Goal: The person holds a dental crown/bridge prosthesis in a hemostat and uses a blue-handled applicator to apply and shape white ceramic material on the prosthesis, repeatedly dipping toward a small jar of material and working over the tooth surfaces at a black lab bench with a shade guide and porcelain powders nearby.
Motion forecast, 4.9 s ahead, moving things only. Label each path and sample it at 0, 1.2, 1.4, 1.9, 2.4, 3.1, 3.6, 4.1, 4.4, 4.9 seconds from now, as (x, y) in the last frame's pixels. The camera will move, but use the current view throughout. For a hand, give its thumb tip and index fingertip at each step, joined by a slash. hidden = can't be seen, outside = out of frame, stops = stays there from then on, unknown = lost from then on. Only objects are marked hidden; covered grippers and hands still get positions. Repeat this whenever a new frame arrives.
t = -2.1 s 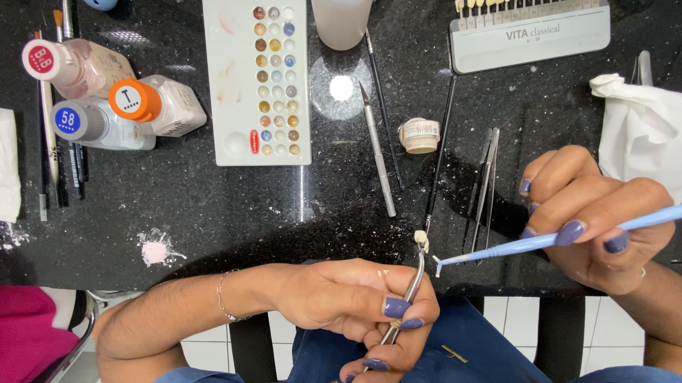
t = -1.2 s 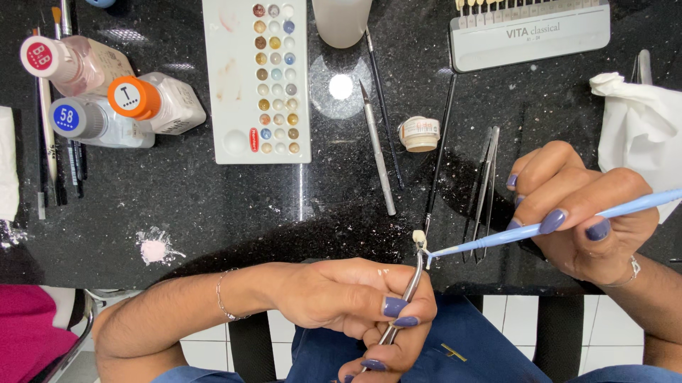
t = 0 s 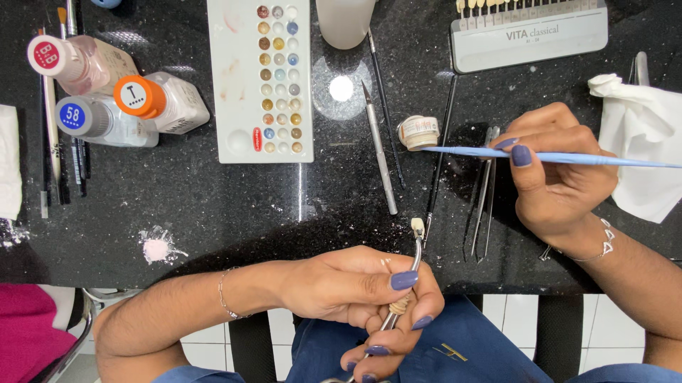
steel hemostat with clamped dental crown: (403, 298) (398, 301) (398, 302) (403, 295) (403, 288) (409, 275) (409, 279) stops
blue plastic applicator: (554, 157) (505, 205) (505, 209) (497, 208) (567, 164) (519, 161) (516, 160) (515, 160) (529, 160) (522, 161)
small white jar of ceramic paste: (419, 132) (415, 132) (414, 131) (406, 127) (407, 118) stops
left hand: (401, 271)/(397, 323) (407, 265)/(384, 317) (406, 266)/(382, 317) (408, 265)/(398, 310) (408, 254)/(401, 299) (413, 237)/(412, 285) (412, 244)/(402, 290) (412, 244)/(404, 290) (413, 245)/(400, 290) (416, 249)/(412, 292)
right hand: (517, 144)/(519, 142) (468, 192)/(481, 185) (465, 192)/(482, 187) (458, 191)/(475, 186) (582, 169)/(576, 158) (545, 151)/(525, 166) (541, 152)/(520, 165) (539, 151)/(518, 165) (555, 152)/(532, 166) (544, 153)/(524, 164)

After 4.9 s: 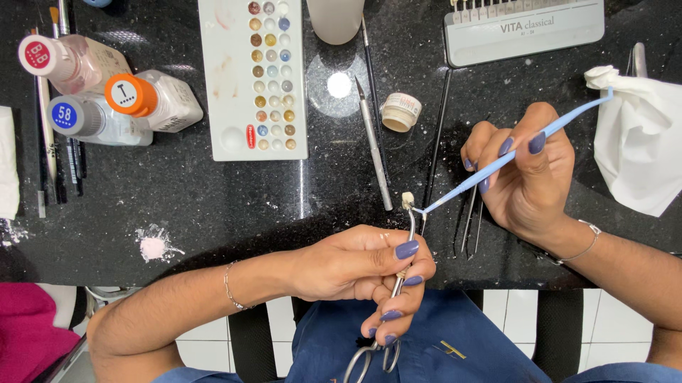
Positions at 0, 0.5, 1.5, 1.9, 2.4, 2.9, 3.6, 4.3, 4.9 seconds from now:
steel hemostat with clamped dental crown: (402, 277) (402, 277) (402, 277) (402, 278) (398, 274) (396, 285) (397, 286) stops
blue plastic applicator: (515, 153) (516, 153) (519, 155) (524, 158) (550, 151) (554, 178) (550, 175) (544, 182) (542, 184)
left hand: (408, 242)/(405, 285) (407, 242)/(404, 287) (408, 241)/(405, 286) (408, 242)/(404, 286) (406, 242)/(398, 290) (407, 257)/(398, 304) (409, 258)/(399, 306) (410, 257)/(394, 302) unknown
right hand: (537, 144)/(518, 156) (537, 146)/(519, 159) (542, 147)/(522, 161) (548, 149)/(526, 159) (585, 157)/(547, 163) (583, 186)/(542, 180) (575, 182)/(539, 177) (555, 193)/(528, 184) (554, 194)/(524, 183)

